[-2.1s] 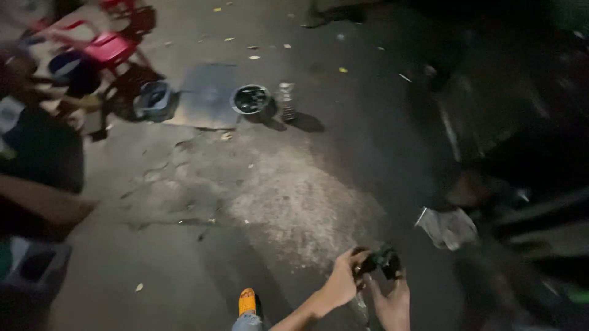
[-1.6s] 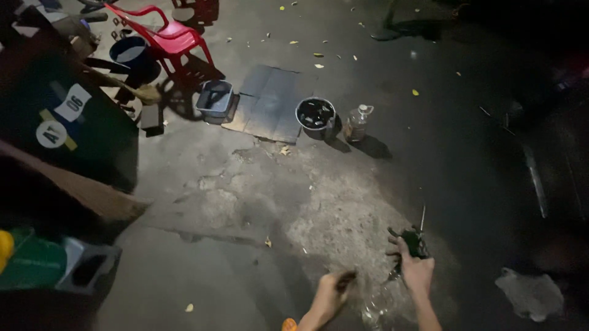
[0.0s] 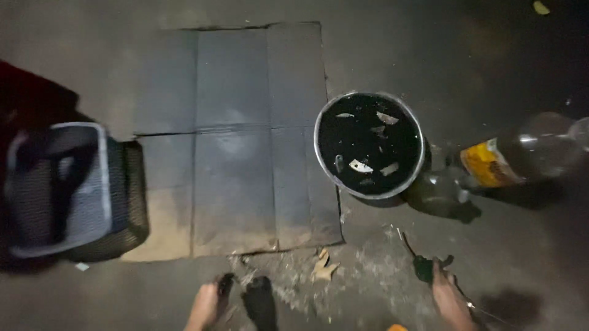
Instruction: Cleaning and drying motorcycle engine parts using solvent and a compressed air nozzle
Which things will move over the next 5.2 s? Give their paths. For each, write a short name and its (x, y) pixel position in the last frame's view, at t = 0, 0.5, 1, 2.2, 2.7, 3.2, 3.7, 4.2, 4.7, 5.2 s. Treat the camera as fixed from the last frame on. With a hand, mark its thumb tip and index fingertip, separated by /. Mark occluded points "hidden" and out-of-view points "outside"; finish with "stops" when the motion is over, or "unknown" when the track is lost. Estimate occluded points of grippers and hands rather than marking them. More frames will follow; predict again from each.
green air blow gun: (424, 268) (424, 204) stops
perforated plastic basket: (59, 188) (59, 188) (202, 105) (198, 90) hidden hidden hidden (230, 76) stops
flattened stained cardboard sheet: (235, 140) (235, 140) (235, 140) (318, 70) (315, 78) (320, 64) (318, 71) stops
bunch of metal engine parts: (361, 166) (361, 166) (361, 166) (361, 166) (361, 166) (361, 166) (361, 166) (361, 166) (361, 166) (390, 132)
left hand: (229, 296)/(232, 283) (266, 158)/(267, 156) (228, 130)/(216, 119) (219, 129)/(216, 111) unknown

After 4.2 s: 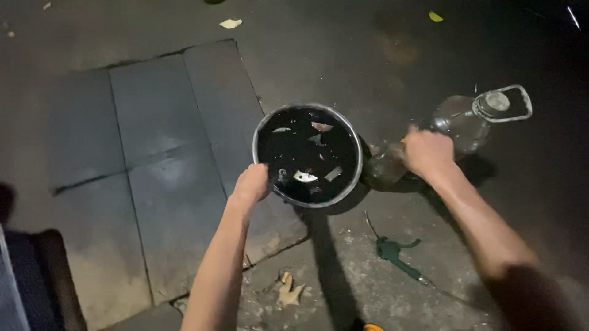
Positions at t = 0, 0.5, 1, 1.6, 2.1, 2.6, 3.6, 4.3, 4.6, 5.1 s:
bunch of metal engine parts: (305, 177) (305, 177) (302, 175) (303, 169) (301, 155) (308, 160) (311, 150) (286, 173) (287, 174) (288, 179)
left hand: (264, 186)/(264, 183) (280, 181)/(284, 177) (285, 181)/(284, 182) (287, 191)/(285, 180) (295, 162)/(289, 158) (297, 168)/(289, 168) (308, 168)/(299, 170) (295, 170)/(285, 171) (301, 172)/(291, 171) (300, 179)/(289, 177)
right hand: (399, 156)/(412, 145) (309, 181)/(309, 171) (310, 184)/(308, 175) (312, 172)/(312, 169) (313, 175)/(315, 167) (321, 168)/(323, 164) (317, 158)/(318, 156) (335, 178)/(331, 173) (340, 168)/(336, 161) (324, 178)/(327, 165)

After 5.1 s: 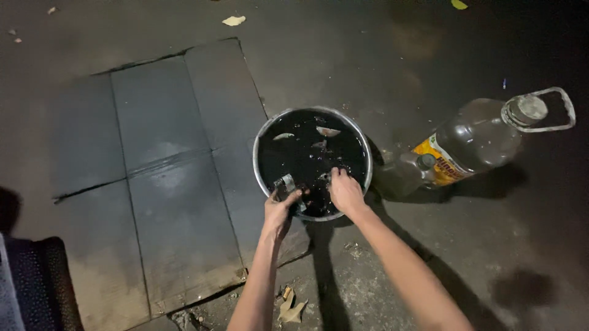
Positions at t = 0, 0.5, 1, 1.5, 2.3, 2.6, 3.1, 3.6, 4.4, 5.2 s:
bunch of metal engine parts: (290, 189) (300, 181) (302, 189) (301, 181) (303, 174) (293, 175) (292, 175) (302, 179) (301, 180) (301, 166)
left hand: (303, 189)/(292, 186) (308, 182)/(302, 180) (313, 188)/(304, 187) (314, 173)/(308, 174) (307, 171)/(301, 175) (292, 170)/(287, 175) (293, 169)/(288, 171) (303, 173)/(298, 176) (299, 179)/(294, 179) (271, 151)/(295, 151)
right hand: (331, 186)/(334, 172) (310, 175)/(305, 169) (286, 141)/(283, 136) (318, 148)/(323, 130) (309, 168)/(314, 164) (313, 163)/(311, 162) (334, 136)/(332, 132) (342, 144)/(339, 135) (316, 172)/(314, 164) (293, 185)/(315, 154)

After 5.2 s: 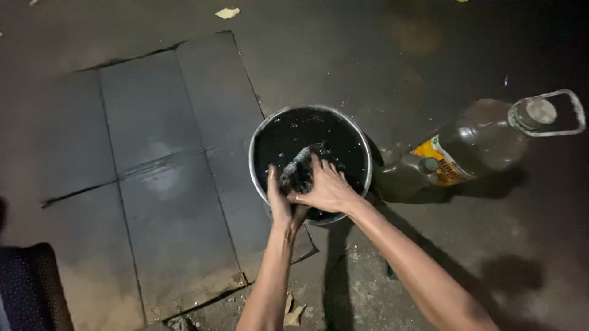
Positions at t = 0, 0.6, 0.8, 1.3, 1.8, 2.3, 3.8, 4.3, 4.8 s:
green air blow gun: (390, 270) (390, 270) (390, 270) (390, 270) (390, 270) (390, 270) (390, 270) (390, 267) (375, 263)
bunch of metal engine parts: (299, 173) (284, 186) (284, 187) (293, 186) (294, 187) (293, 184) (292, 157) (292, 153) (203, 161)
left hand: (268, 159)/(292, 157) (244, 182)/(265, 178) (245, 184)/(265, 181) (254, 175)/(277, 172) (253, 177)/(280, 171) (249, 174)/(275, 168) (291, 141)/(293, 153) (289, 140)/(294, 138) (212, 161)/(199, 154)
right hand: (291, 193)/(313, 159) (313, 153)/(311, 145) (317, 150)/(316, 145) (348, 122)/(351, 113) (319, 156)/(325, 146) (316, 171)/(320, 159) (317, 146)/(311, 152) (399, 277)/(399, 278) (372, 274)/(371, 254)

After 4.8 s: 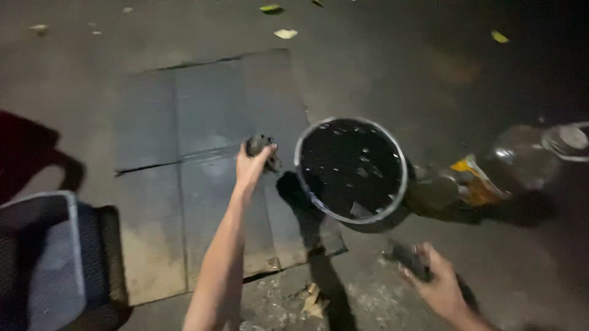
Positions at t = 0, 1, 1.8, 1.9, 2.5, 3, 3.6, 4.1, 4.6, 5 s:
green air blow gun: (409, 260) (282, 184) (308, 198) (303, 198) (292, 213) (290, 218) (281, 188) (280, 187) (278, 198) (287, 202)
bunch of metal engine parts: (262, 150) (247, 164) (245, 163) (241, 163) (240, 173) (228, 172) (226, 178) (218, 176) (217, 176) (210, 177)
left hand: (272, 150)/(258, 144) (270, 180)/(237, 151) (265, 168)/(237, 156) (259, 163)/(236, 159) (238, 148)/(236, 161) (223, 149)/(225, 160) (222, 160)/(227, 171) (204, 156)/(220, 164) (195, 157)/(218, 164) (181, 167)/(205, 172)
right hand: (404, 271)/(404, 253) (283, 196)/(294, 202) (306, 210)/(313, 215) (303, 219)/(308, 223) (297, 225)/(303, 224) (295, 231)/(302, 234) (282, 204)/(292, 207) (284, 202)/(293, 206) (282, 211)/(292, 217) (287, 215)/(299, 220)

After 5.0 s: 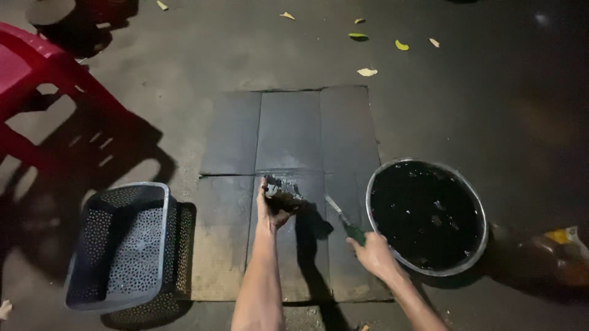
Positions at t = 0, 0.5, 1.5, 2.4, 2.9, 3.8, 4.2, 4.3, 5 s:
green air blow gun: (354, 234) (349, 237) (345, 221) (420, 326) outside stops
bunch of metal engine parts: (283, 193) (283, 194) (286, 195) (303, 181) (374, 180) (440, 213) (442, 214) stops
slim plastic solvent bottle: (520, 255) (520, 255) (520, 255) (520, 255) (520, 255) outside outside outside outside
left hand: (261, 179)/(279, 188) (263, 180)/(270, 195) (268, 177)/(287, 187) (286, 167)/(298, 168) (378, 163)/(372, 172) (458, 235)/(435, 193) (459, 236)/(430, 187) (459, 237)/(429, 187) (458, 238)/(433, 193)
right hand: (350, 246)/(361, 253) (351, 249)/(364, 257) (347, 234)/(355, 241) outside (497, 273)/(527, 268) (553, 239)/(540, 222) (554, 221)/(545, 203) (544, 224)/(540, 212) (564, 233)/(561, 234)

